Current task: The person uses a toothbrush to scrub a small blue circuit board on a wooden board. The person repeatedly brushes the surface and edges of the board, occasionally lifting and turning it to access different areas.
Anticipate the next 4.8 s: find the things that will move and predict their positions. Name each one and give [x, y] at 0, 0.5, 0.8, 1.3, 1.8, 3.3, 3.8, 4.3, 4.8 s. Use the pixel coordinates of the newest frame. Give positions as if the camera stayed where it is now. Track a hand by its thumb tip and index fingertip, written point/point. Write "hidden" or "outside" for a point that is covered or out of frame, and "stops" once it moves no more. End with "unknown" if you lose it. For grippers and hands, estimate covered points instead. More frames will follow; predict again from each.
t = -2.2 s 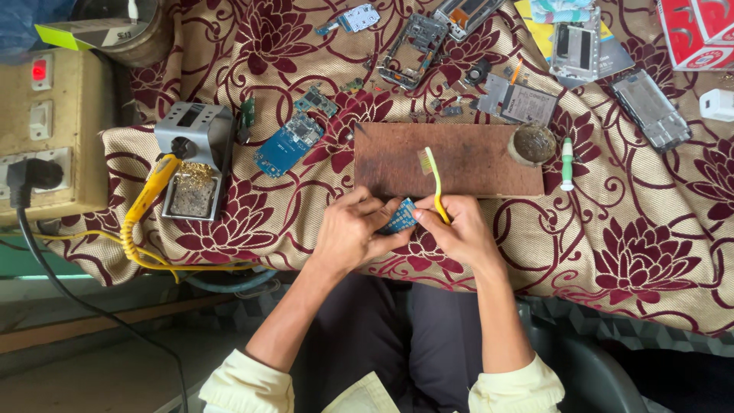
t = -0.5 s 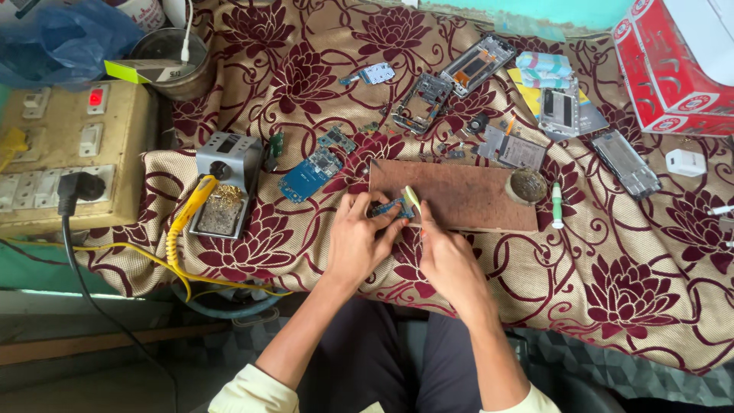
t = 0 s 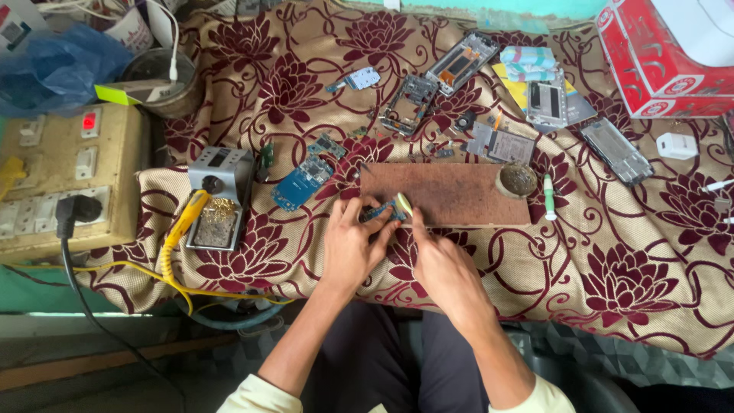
yellow-green toothbrush: [412, 216] [417, 221] [414, 218] [406, 208] [410, 211] [401, 205] stops
right hand: [431, 258]/[425, 214] [428, 262]/[423, 214] [429, 260]/[420, 212] [417, 256]/[415, 202] [424, 257]/[424, 207] [419, 252]/[413, 201] [418, 245]/[410, 199] stops

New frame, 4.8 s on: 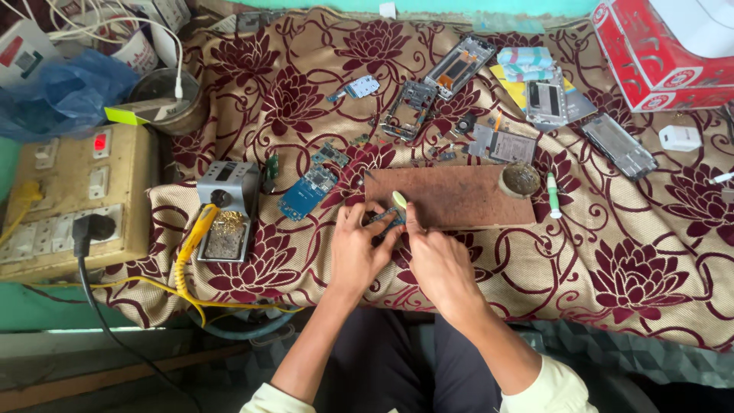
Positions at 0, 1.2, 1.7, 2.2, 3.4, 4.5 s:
yellow-green toothbrush: [406, 209] [411, 214] [415, 215] [409, 212] [421, 228] [497, 231]
right hand: [425, 244]/[417, 199] [426, 254]/[421, 208] [428, 262]/[424, 212] [432, 259]/[421, 208] [438, 277]/[429, 223] [472, 235]/[489, 252]

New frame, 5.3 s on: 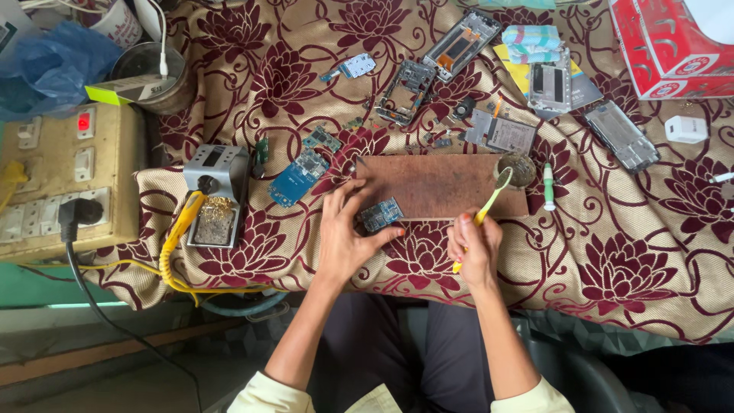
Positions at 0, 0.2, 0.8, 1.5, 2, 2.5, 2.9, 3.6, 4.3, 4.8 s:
small blue circuit board: [380, 215] [378, 207] [376, 215] [386, 222] [392, 220] [394, 221] [399, 227] [393, 203] stops
yellow-green toothbrush: [481, 217] [477, 219] [476, 215] [432, 221] [432, 218] [430, 218] [431, 216] [435, 204] [416, 197] [416, 209]
left hand: [400, 234]/[370, 189] [392, 224]/[381, 196] [392, 233]/[369, 205] [398, 247]/[381, 210] [397, 242]/[389, 202] [386, 228]/[380, 192] [392, 227]/[392, 209] [382, 215]/[377, 189] [396, 220]/[384, 196] [393, 219]/[380, 198]
right hand: [465, 216]/[460, 231] [489, 215]/[457, 215] [463, 215]/[452, 220] [416, 233]/[413, 225] [414, 233]/[413, 231] [413, 237]/[413, 238] [413, 236]/[413, 238] [426, 215]/[415, 208] [422, 232]/[427, 196] [421, 255]/[423, 201]

